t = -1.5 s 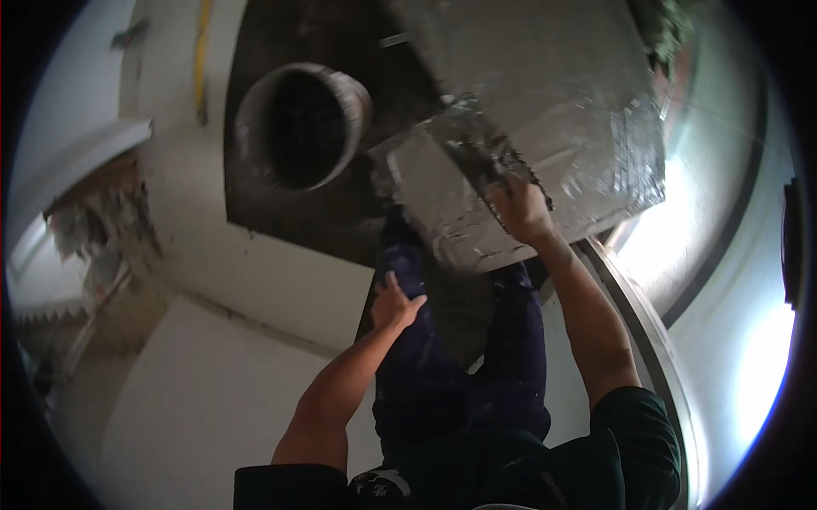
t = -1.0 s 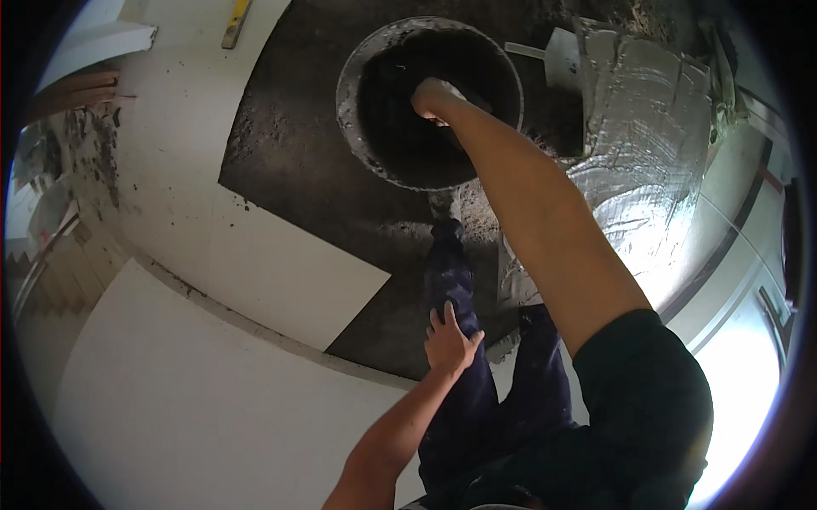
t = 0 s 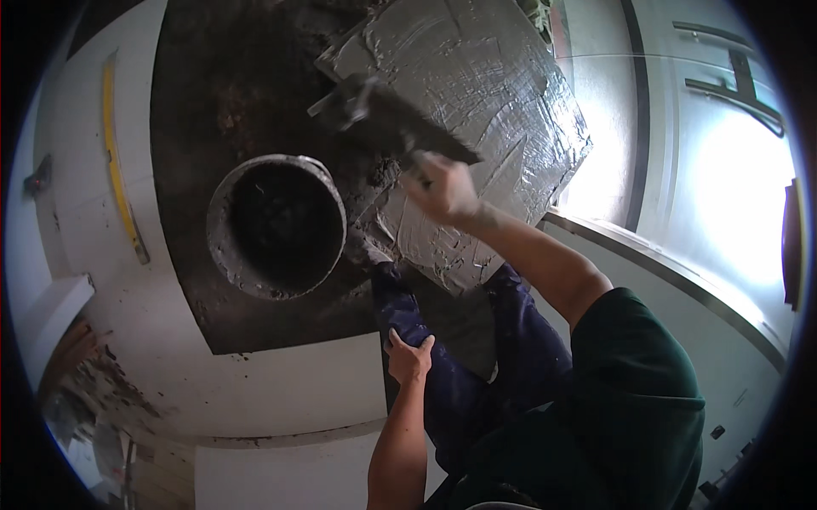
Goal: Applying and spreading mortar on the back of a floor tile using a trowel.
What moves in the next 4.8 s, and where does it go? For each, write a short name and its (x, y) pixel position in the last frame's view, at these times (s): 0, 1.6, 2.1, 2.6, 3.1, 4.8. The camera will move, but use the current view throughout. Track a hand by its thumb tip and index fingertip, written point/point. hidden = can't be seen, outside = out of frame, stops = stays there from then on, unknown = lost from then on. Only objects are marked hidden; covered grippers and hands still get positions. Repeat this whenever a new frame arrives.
rectangular notched trowel: (402, 127) (455, 140) (424, 97) (497, 135) (462, 122) (442, 84)
left hand: (430, 338)/(390, 330) (177, 391)/(174, 382) (380, 379)/(349, 358) (444, 363)/(397, 351) (444, 350)/(395, 346) (450, 344)/(402, 340)
right hand: (408, 177)/(413, 160) (463, 138)/(457, 142) (414, 90)/(413, 106) (504, 133)/(496, 147) (475, 125)/(467, 142) (446, 79)/(446, 99)

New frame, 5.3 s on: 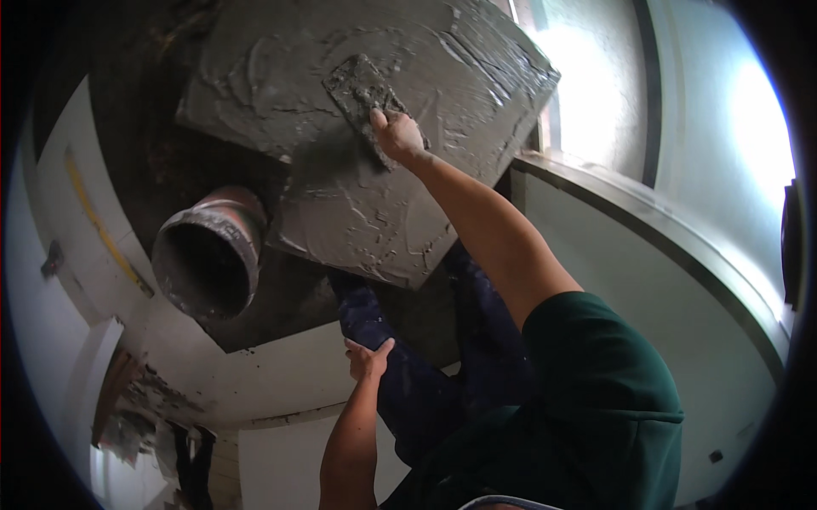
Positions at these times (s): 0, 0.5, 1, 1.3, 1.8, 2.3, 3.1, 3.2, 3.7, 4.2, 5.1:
rectangular notched trowel: (369, 108) (470, 147) (471, 179) (433, 103) (502, 132) (351, 157) (171, 257) (178, 300) (197, 254) stops
left hand: (392, 341)/(345, 339) (396, 337)/(347, 333) (397, 339)/(346, 336) (397, 337)/(348, 334) (398, 337)/(348, 335) (404, 334)/(357, 335) (394, 333)/(355, 335) (393, 334)/(356, 333) (379, 337)/(345, 335) (379, 326)/(342, 326) (446, 396)/(444, 391)
right hand: (375, 113)/(384, 130) (472, 162)/(479, 167) (469, 184)/(464, 202) (423, 120)/(428, 134) (501, 136)/(493, 153) (370, 150)/(380, 168) (203, 213)/(221, 211) (211, 255)/(223, 251) (231, 232)/(243, 217) (366, 194)/(378, 179) (543, 215)/(545, 203)

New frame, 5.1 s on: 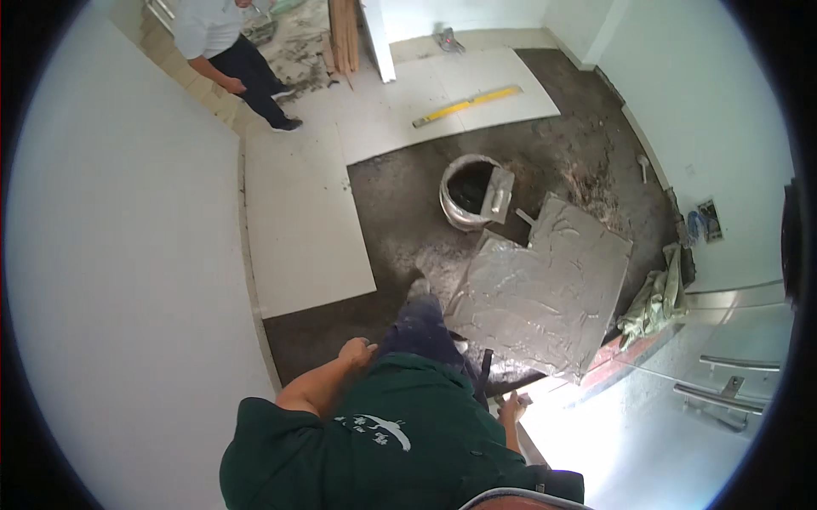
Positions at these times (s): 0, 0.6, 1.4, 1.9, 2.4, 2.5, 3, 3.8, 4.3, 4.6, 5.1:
left hand: (375, 346)/(367, 348) (378, 303)/(372, 302) (388, 298)/(382, 297) (379, 307)/(371, 308) (395, 321)/(390, 315) (396, 319)/(391, 312) (403, 326)/(397, 315) (397, 318)/(392, 309) (384, 312)/(379, 305) (387, 304)/(383, 298) (382, 303)/(378, 299)

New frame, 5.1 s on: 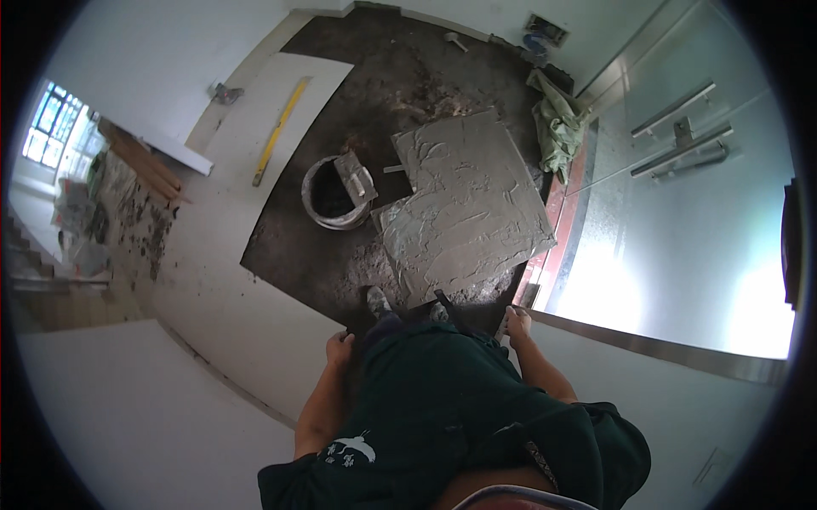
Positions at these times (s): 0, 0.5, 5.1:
left hand: (352, 333)/(347, 332) (370, 346)/(366, 344) unknown
right hand: (507, 306)/(506, 311) (512, 310)/(511, 309) (102, 171)/(106, 171)

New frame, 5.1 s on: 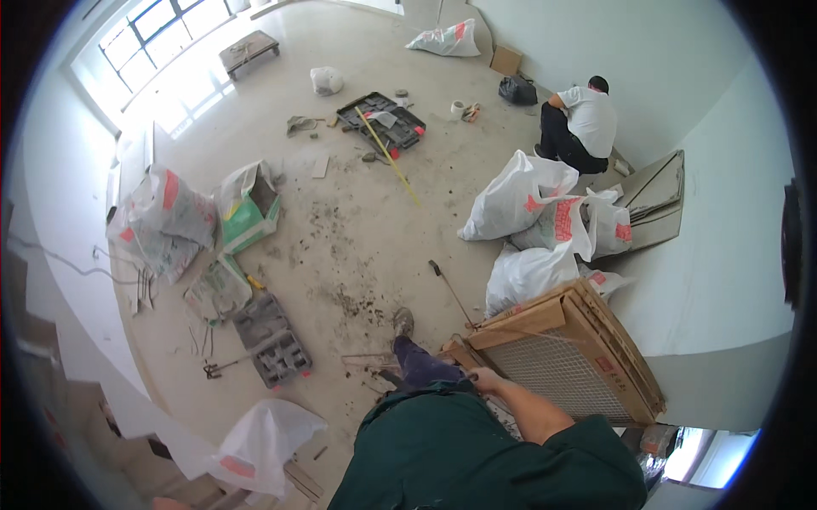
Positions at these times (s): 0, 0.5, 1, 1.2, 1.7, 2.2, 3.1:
right hand: (464, 383)/(466, 381) (470, 272)/(471, 281) (479, 250)/(478, 259) (460, 258)/(460, 267) (475, 194)/(474, 204) (510, 149)/(508, 157) (520, 113)/(519, 119)

